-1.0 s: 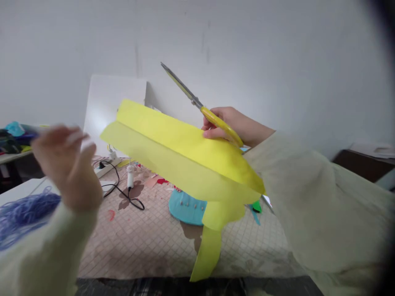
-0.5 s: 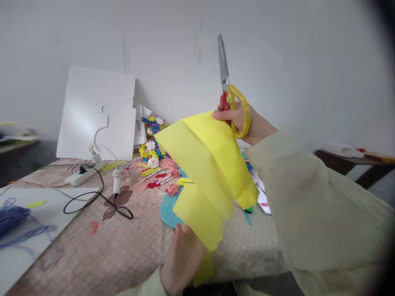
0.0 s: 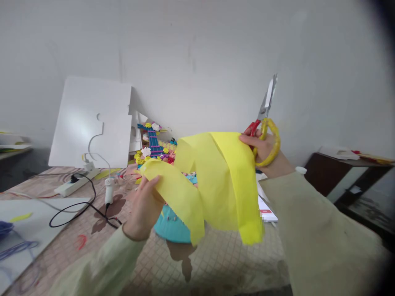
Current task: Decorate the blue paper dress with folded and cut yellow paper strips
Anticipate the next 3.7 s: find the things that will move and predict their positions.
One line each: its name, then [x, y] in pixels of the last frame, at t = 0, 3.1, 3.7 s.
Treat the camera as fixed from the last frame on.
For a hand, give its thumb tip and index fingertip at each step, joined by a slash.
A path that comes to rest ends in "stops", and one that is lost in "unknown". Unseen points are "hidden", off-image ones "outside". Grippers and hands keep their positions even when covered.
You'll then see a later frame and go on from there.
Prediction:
scissors with red and yellow handles: [263, 122] [250, 258] [232, 272]
large yellow paper sheet: [213, 183] [195, 207] [190, 205]
left hand: [160, 175]/[162, 163] [199, 277]/[196, 256] [185, 244]/[182, 250]
right hand: [239, 137]/[247, 136] [236, 268]/[238, 275] [220, 285]/[220, 294]

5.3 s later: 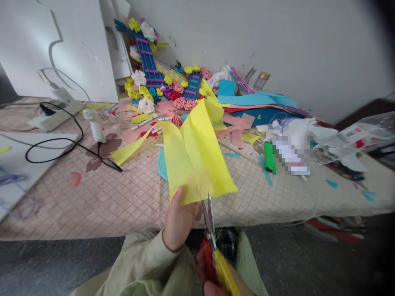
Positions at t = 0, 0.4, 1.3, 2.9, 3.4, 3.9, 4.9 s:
left hand: [181, 185]/[187, 173] [184, 189]/[189, 176] [182, 191]/[186, 175] [180, 193]/[184, 176] stops

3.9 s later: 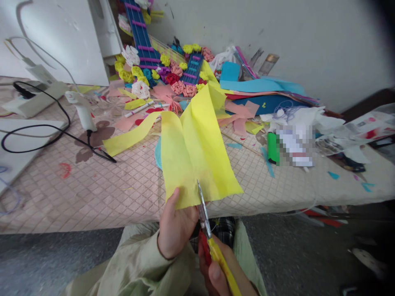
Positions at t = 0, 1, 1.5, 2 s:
left hand: [179, 185]/[184, 168] [178, 186]/[182, 169] [182, 192]/[193, 174] [180, 192]/[188, 173]

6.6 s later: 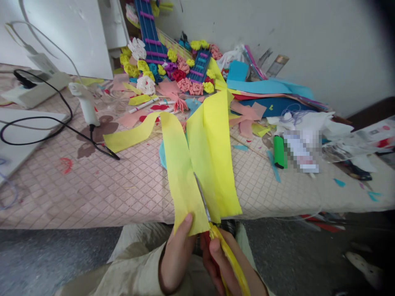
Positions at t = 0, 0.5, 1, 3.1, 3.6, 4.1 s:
scissors with red and yellow handles: [212, 229] [211, 227] [211, 226] [237, 173] [277, 176] [336, 190]
large yellow paper sheet: [213, 156] [213, 156] [213, 156] [215, 163] [238, 168] [295, 150]
right hand: [211, 238]/[202, 253] [213, 236]/[204, 252] [210, 235]/[204, 252] [230, 175]/[231, 164] [270, 189]/[270, 182] [334, 196]/[334, 185]

